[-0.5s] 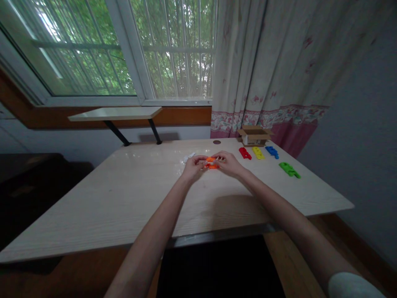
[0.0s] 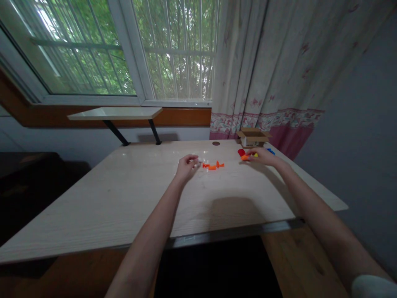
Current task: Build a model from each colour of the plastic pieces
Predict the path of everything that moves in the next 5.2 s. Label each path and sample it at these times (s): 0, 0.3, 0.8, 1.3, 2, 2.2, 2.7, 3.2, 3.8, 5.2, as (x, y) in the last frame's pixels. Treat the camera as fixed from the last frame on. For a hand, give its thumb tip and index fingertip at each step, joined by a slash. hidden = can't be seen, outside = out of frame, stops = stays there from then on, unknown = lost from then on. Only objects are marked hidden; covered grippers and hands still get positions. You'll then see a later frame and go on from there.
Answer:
flat orange plastic piece: (246, 157) (265, 162) (265, 166) stops
notched orange plastic piece: (212, 168) (212, 168) (212, 168) (212, 168) (212, 168) (211, 168) (210, 163) (209, 161) (208, 160) (213, 157)
left hand: (200, 159)/(198, 158) (198, 160)/(198, 160) (198, 160)/(197, 160) (197, 160)/(197, 160) (199, 164)/(200, 163) (201, 166)/(203, 162) (206, 163)/(205, 161) (207, 162)/(206, 163) (207, 161)/(208, 162) (206, 160)/(208, 159)
right hand: (247, 159)/(245, 158) (267, 163)/(265, 162) (266, 167)/(264, 165) (268, 164)/(264, 161) (214, 164)/(213, 162) (212, 167)/(212, 165) (212, 166)/(211, 162) (212, 162)/(211, 159) (211, 163)/(212, 158) (215, 158)/(216, 156)

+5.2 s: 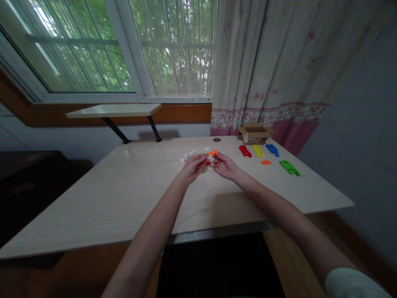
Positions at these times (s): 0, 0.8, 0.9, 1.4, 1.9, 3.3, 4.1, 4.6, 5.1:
right hand: (215, 155)/(216, 152) (211, 157)/(211, 153) (209, 159)/(210, 154) (210, 159)/(211, 152) (211, 158)/(211, 150) (210, 160)/(210, 159) (213, 156)/(213, 151) (212, 156)/(212, 153) (212, 158)/(211, 154)

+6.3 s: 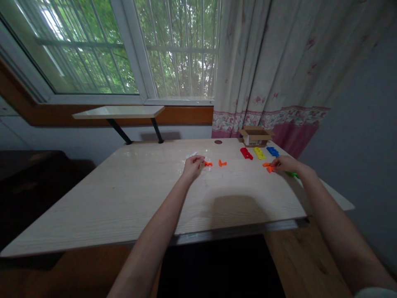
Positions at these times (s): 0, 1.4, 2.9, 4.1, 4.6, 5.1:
long orange plastic piece: (208, 164) (208, 164) (208, 164) (209, 165) (213, 158) (214, 156)
right hand: (273, 170)/(271, 170) (270, 166)/(269, 165) (269, 166)/(268, 166) (211, 166)/(209, 164) (216, 160)/(212, 157) (214, 160)/(214, 155)

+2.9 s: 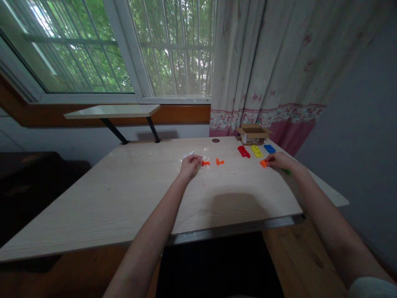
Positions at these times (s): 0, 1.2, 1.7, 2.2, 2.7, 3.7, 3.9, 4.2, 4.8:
long orange plastic piece: (205, 164) (206, 163) (209, 156) stops
left hand: (203, 157)/(202, 159) (202, 157)/(201, 159) (207, 157)/(206, 157) (207, 157)/(206, 154) (208, 159)/(209, 154) (206, 157)/(207, 153) (207, 156)/(207, 154) (207, 157)/(209, 155) (206, 157)/(206, 151)
right hand: (267, 164)/(265, 163) (208, 164)/(207, 163) (213, 159)/(209, 155) (211, 159)/(211, 154) stops

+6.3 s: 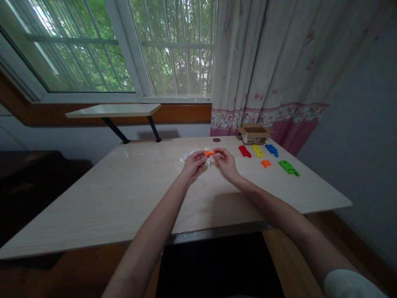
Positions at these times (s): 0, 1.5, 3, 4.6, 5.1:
long orange plastic piece: (210, 153) (209, 156) (209, 156) hidden (270, 168)
left hand: (208, 157)/(206, 154) (210, 161)/(209, 164) (207, 156)/(206, 157) stops

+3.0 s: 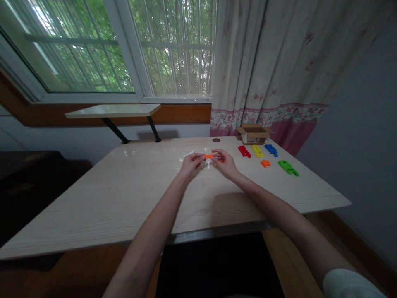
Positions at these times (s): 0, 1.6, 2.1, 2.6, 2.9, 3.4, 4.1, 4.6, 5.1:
long orange plastic piece: (208, 156) hidden (270, 168) stops
T-shaped orange plastic piece: (220, 162) (220, 162) (220, 162) (220, 162) (220, 162) (220, 162) (210, 160) stops

